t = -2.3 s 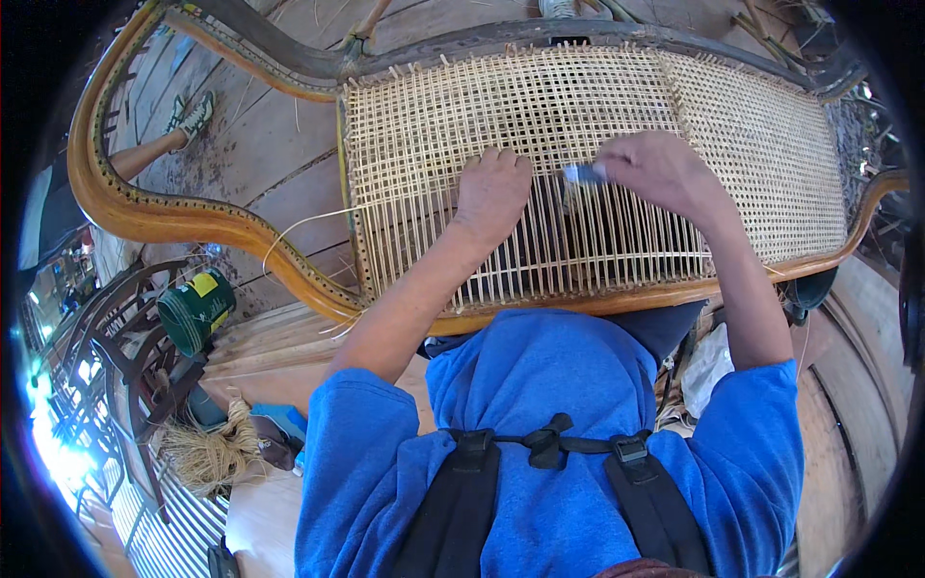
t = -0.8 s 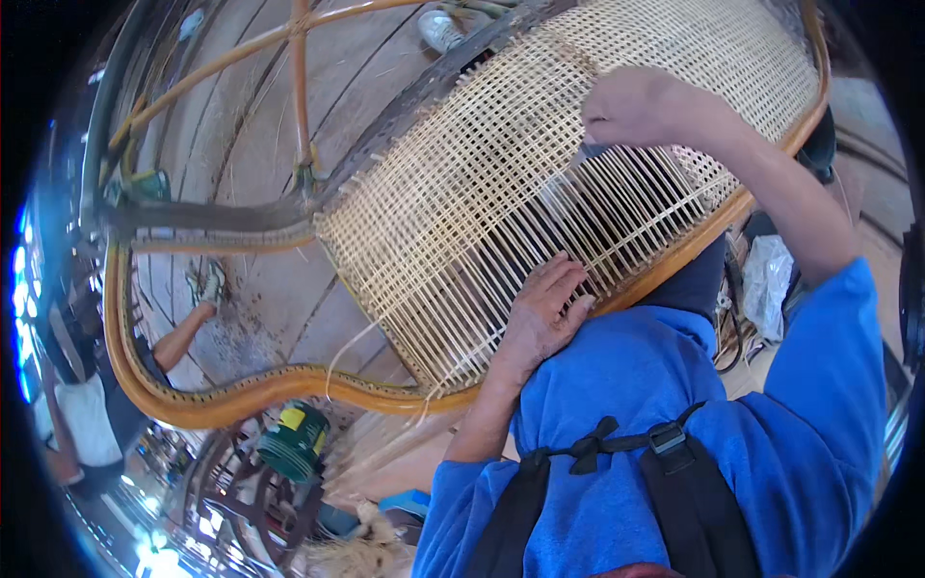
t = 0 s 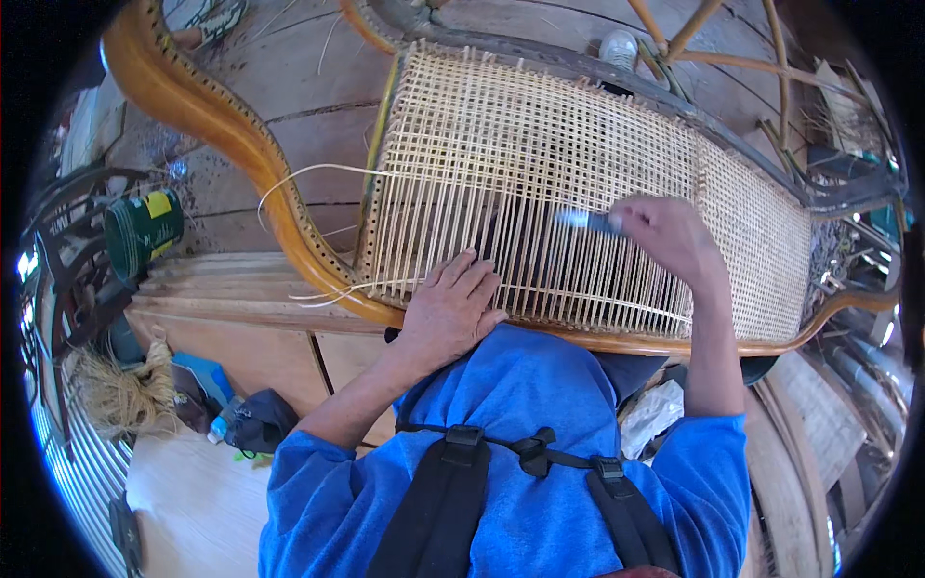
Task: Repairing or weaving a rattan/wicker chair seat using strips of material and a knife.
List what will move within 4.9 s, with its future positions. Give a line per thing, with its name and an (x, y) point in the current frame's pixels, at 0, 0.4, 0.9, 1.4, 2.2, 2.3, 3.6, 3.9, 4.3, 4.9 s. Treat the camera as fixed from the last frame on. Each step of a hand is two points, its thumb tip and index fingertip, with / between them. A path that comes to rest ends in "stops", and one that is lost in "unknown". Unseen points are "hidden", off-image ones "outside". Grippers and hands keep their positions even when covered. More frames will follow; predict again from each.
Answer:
knife with dark handle: (596, 221) (566, 197) (530, 207) (554, 211) (563, 221) (560, 216) (624, 236) (599, 210) (584, 225) (584, 226)
left hand: (498, 313)/(492, 279) (395, 219)/(385, 192) (389, 189)/(362, 179) (509, 203)/(487, 160) (517, 193)/(496, 154) (515, 192)/(496, 154) (553, 262)/(546, 220) (544, 205)/(529, 161) (543, 203)/(526, 162) (553, 205)/(529, 159)
right hand: (607, 223)/(607, 221) (582, 219)/(581, 216) (553, 212)/(556, 210) (567, 224)/(567, 219) (574, 228)/(569, 246) (570, 224)/(564, 242) (630, 227)/(646, 236) (618, 215)/(620, 222) (601, 231)/(592, 246) (602, 236)/(592, 247)

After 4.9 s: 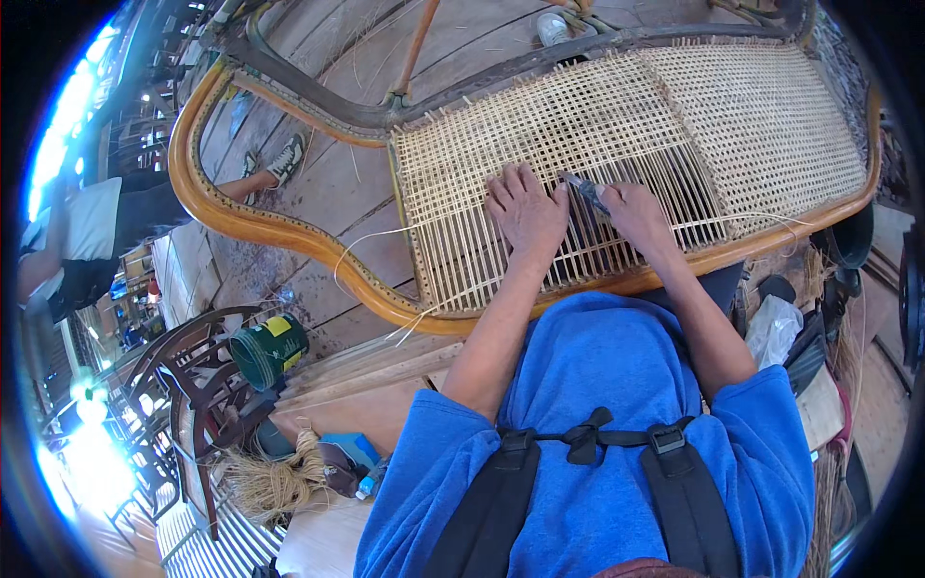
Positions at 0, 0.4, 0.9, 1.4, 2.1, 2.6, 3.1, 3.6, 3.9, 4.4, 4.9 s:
knife with dark handle: (585, 189) (608, 190) (571, 175) (587, 157) (623, 131) (625, 132) (563, 183) (525, 214) (510, 233) (481, 232) (456, 228)
left hand: (558, 189)/(519, 165) (581, 246)/(554, 211) (593, 293)/(575, 250) (594, 286)/(577, 247) (572, 243)/(547, 210) (561, 237)/(538, 205) (441, 223)/(414, 216) (418, 233)/(411, 238) (412, 227)/(413, 223) stops
right hand: (602, 189)/(608, 204) (622, 185)/(639, 194) (568, 150)/(591, 152) (591, 149)/(606, 164) (629, 148)/(635, 151) (626, 141)/(629, 142) (580, 173)/(591, 179) (530, 200)/(547, 198) (509, 199)/(527, 203) (485, 205)/(505, 214) (458, 212)/(476, 218)

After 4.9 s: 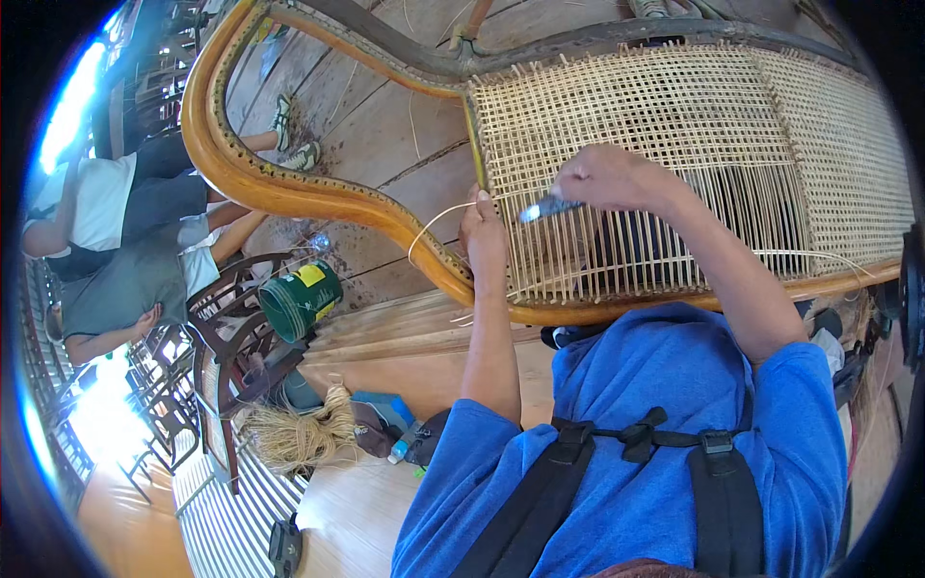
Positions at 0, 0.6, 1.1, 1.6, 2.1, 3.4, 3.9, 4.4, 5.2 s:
knife with dark handle: (549, 207) (758, 190) (719, 150) (727, 133) (714, 191) (782, 165) (787, 181) (798, 163) (703, 157)
left hand: (482, 194)/(480, 185) (478, 194)/(476, 193) (486, 197)/(479, 192) (504, 224)/(484, 215) (680, 187)/(654, 144) (750, 312)/(764, 267) (748, 320)/(764, 264) (747, 320)/(763, 263) (748, 338)/(770, 284)
right hand: (556, 190)/(572, 197) (778, 181)/(776, 183) (737, 152)/(745, 163) (750, 158)/(750, 164) (724, 203)/(733, 222) (798, 169)/(804, 174) (788, 154)/(790, 155) (809, 166)/(812, 170) (717, 159)/(718, 157)

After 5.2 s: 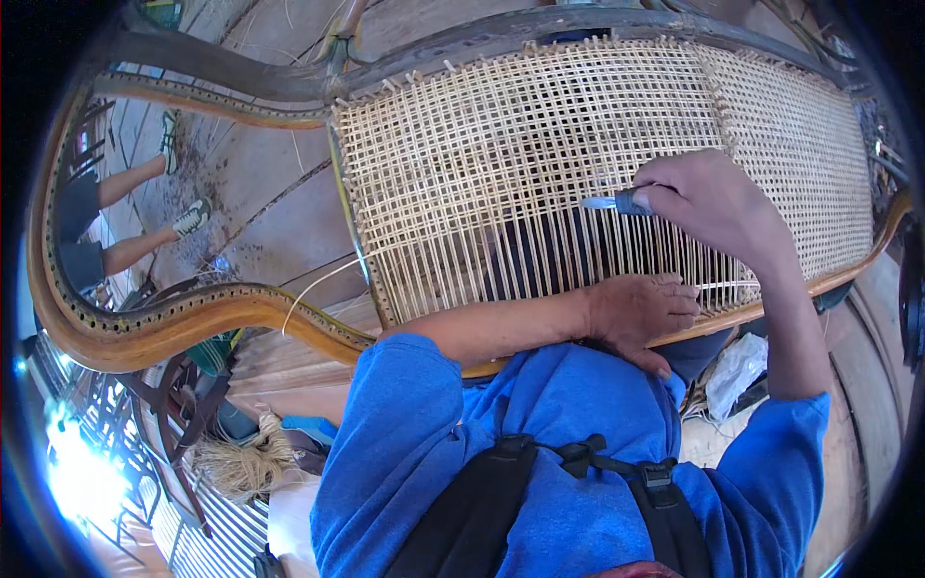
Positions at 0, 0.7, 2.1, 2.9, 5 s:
knife with dark handle: (623, 202) (634, 129) (606, 249) (547, 190) (566, 209)
left hand: (662, 380)/(691, 318) (641, 329)/(644, 310) (586, 350)/(592, 311) (499, 369)/(497, 350) (527, 207)/(474, 172)
right hand: (641, 209)/(643, 200) (663, 161)/(657, 144) (631, 247)/(643, 228) (563, 228)/(585, 209) (574, 235)/(585, 234)

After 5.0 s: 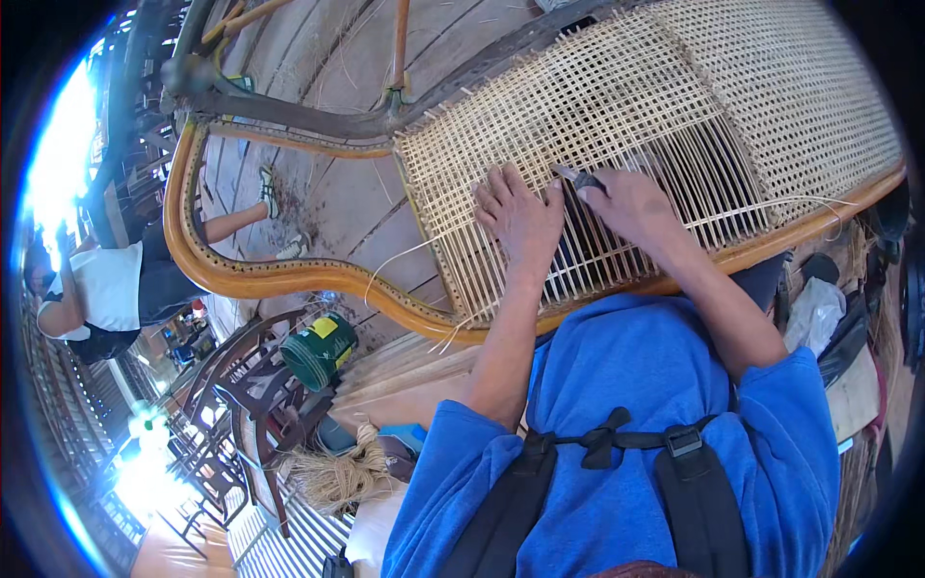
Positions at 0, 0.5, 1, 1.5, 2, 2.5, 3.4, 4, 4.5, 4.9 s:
knife with dark handle: (581, 179) (587, 178) (819, 199) (728, 320) (750, 299) stops
black-handled cutting pliers: hidden hidden hidden (694, 352) (694, 352) (745, 355) (524, 262) (518, 261) (733, 387) (734, 368)
curved rattan strip end: (390, 260) (390, 260) (390, 260) (390, 260) (390, 260) (405, 237) (410, 267) (406, 265) hidden hidden
left hand: (552, 186)/(503, 168) (446, 259)/(424, 247) (461, 243)/(471, 253) (465, 238)/(466, 227) (480, 267)/(463, 241) (470, 217)/(459, 213) (469, 231)/(465, 236) (467, 232)/(463, 233) (356, 232)/(351, 214) (584, 336)/(616, 319)
right hand: (585, 194)/(601, 195) (592, 187)/(608, 186) (803, 212)/(812, 193) (719, 346)/(736, 335) (721, 350)/(733, 339) (742, 372)/(753, 360) (493, 254)/(527, 277) (477, 251)/(514, 269) (728, 337)/(742, 329) (725, 332)/(749, 292)

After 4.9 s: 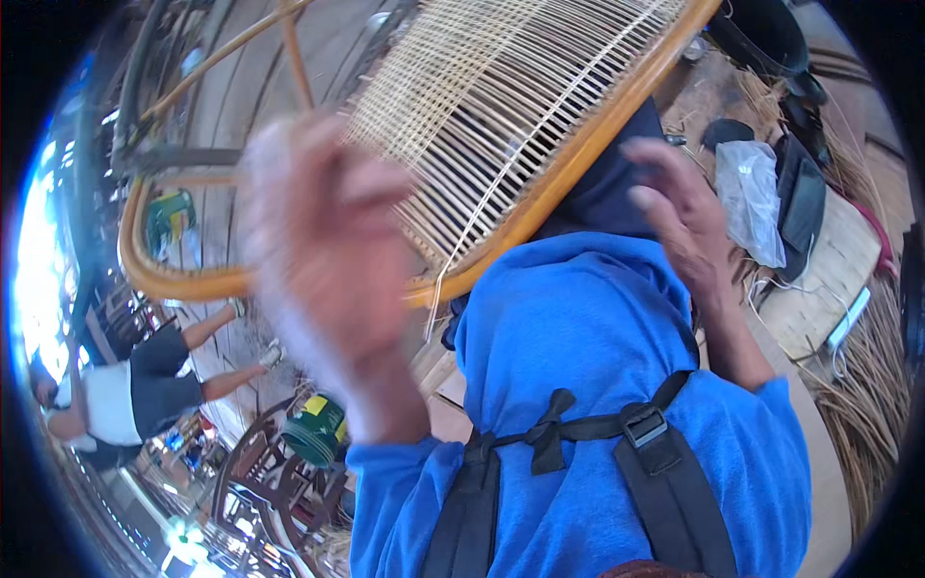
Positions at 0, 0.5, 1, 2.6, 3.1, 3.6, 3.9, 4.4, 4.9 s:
black-handled cutting pliers: (700, 256) (684, 227) (684, 227) hidden hidden hidden hidden hidden hidden
long thin rattan strip: hidden (495, 187) (578, 181) (576, 198) (431, 294) (463, 267) stops
small white-tipped stick: hidden hidden hidden hidden (450, 148) (388, 223) (391, 214) (401, 206) (405, 204)
left hand: (298, 167)/(321, 141) (145, 338)/(151, 341) (338, 268)/(335, 270) (422, 217)/(417, 218) (458, 168)/(462, 155) (404, 221)/(415, 222) (408, 216)/(415, 217) (419, 211)/(423, 210) (419, 210)/(425, 211)
right hand: (634, 194)/(636, 143) (732, 140)/(725, 140) (720, 53)/(718, 48) (739, 50)/(736, 45) (466, 161)/(478, 175) (405, 189)/(401, 186) (417, 190)/(403, 190) (407, 188)/(391, 175) (405, 187)/(392, 171)

